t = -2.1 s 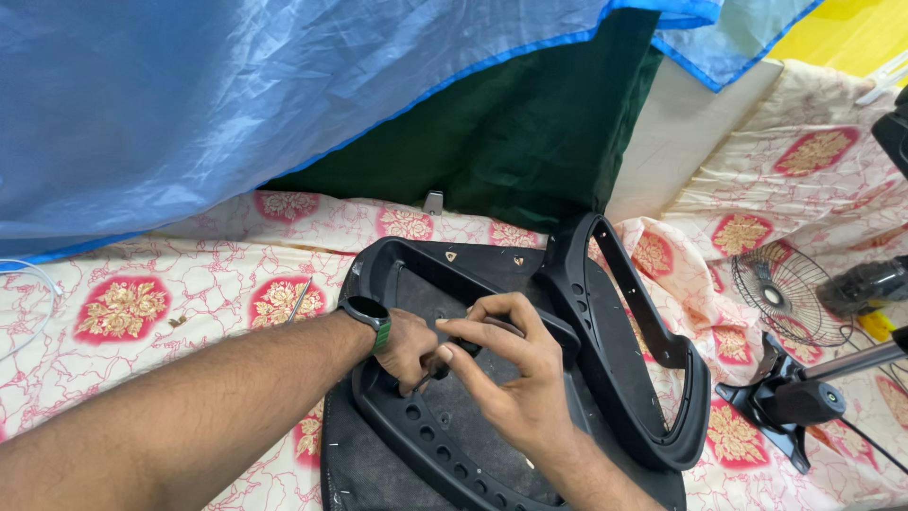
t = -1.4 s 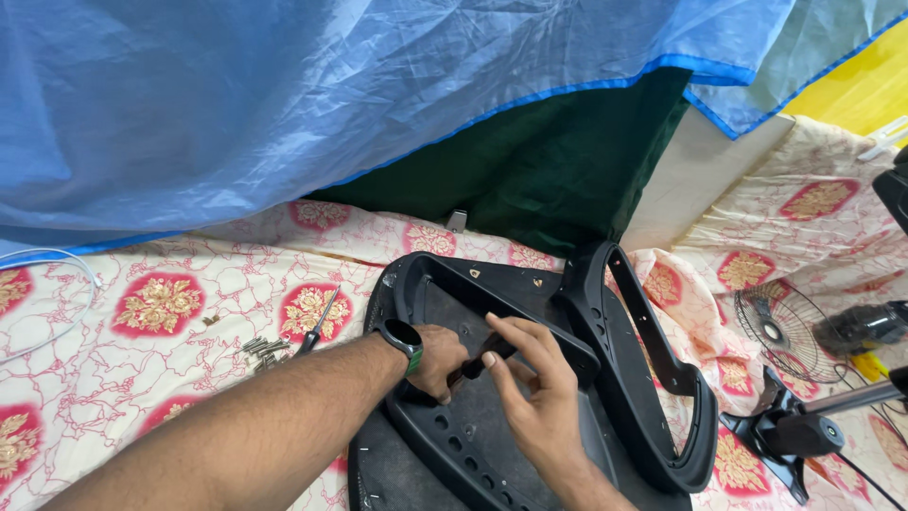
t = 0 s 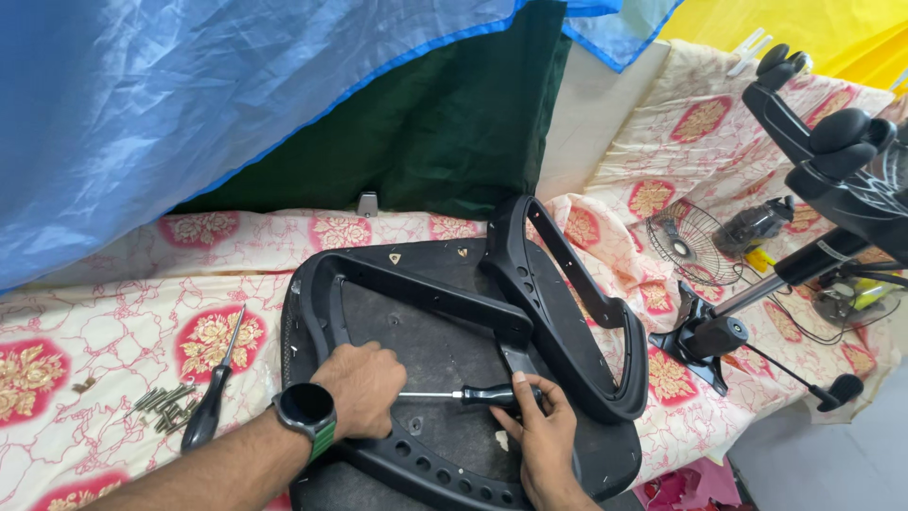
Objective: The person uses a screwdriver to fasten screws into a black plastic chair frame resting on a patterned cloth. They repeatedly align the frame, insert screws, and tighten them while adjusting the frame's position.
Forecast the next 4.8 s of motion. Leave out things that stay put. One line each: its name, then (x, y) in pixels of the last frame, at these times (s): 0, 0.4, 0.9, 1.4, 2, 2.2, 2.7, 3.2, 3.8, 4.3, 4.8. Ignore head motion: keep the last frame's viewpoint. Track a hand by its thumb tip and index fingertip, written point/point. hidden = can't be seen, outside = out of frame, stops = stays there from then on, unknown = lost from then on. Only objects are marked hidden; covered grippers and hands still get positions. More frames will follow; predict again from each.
black-handled screwdriver: (468, 395) (468, 399) (470, 369) (460, 362) (437, 359) (432, 361) (407, 377) (397, 374) (398, 372) stops
black plastic armrest frame with round holes: (411, 468) (406, 467) (383, 445) (389, 455) stops
left hand: (376, 416)/(371, 398) (368, 417)/(372, 397) (372, 409)/(376, 399) (382, 419)/(378, 415) (379, 422)/(374, 420) (376, 418)/(368, 418) (373, 418)/(373, 417) (372, 415)/(378, 413) (368, 416)/(375, 412) (369, 420)/(371, 420) (370, 414)/(372, 412)
right hand: (520, 378)/(517, 383) (518, 380)/(518, 383) (513, 348)/(521, 339) (478, 340)/(491, 318) (447, 329)/(459, 302) (440, 333)/(464, 293) (413, 355)/(432, 312) stops

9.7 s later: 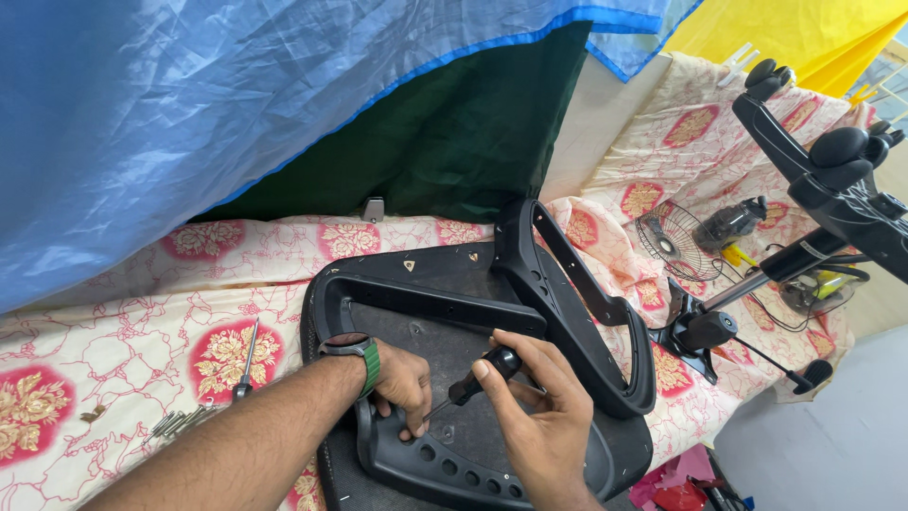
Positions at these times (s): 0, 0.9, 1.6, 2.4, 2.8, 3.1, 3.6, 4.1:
left hand: (418, 437)/(414, 436) (412, 428)/(417, 421) (412, 426)/(416, 422) (409, 425)/(420, 422) (410, 422)/(422, 421) (409, 425)/(421, 424) (410, 419)/(419, 425) (411, 418)/(420, 415)
right hand: (480, 368)/(493, 333) (475, 369)/(489, 333) (475, 371)/(489, 334) (483, 366)/(497, 330) (486, 364)/(499, 328) (489, 363)/(503, 327) (497, 355)/(513, 318) (494, 356)/(508, 320)

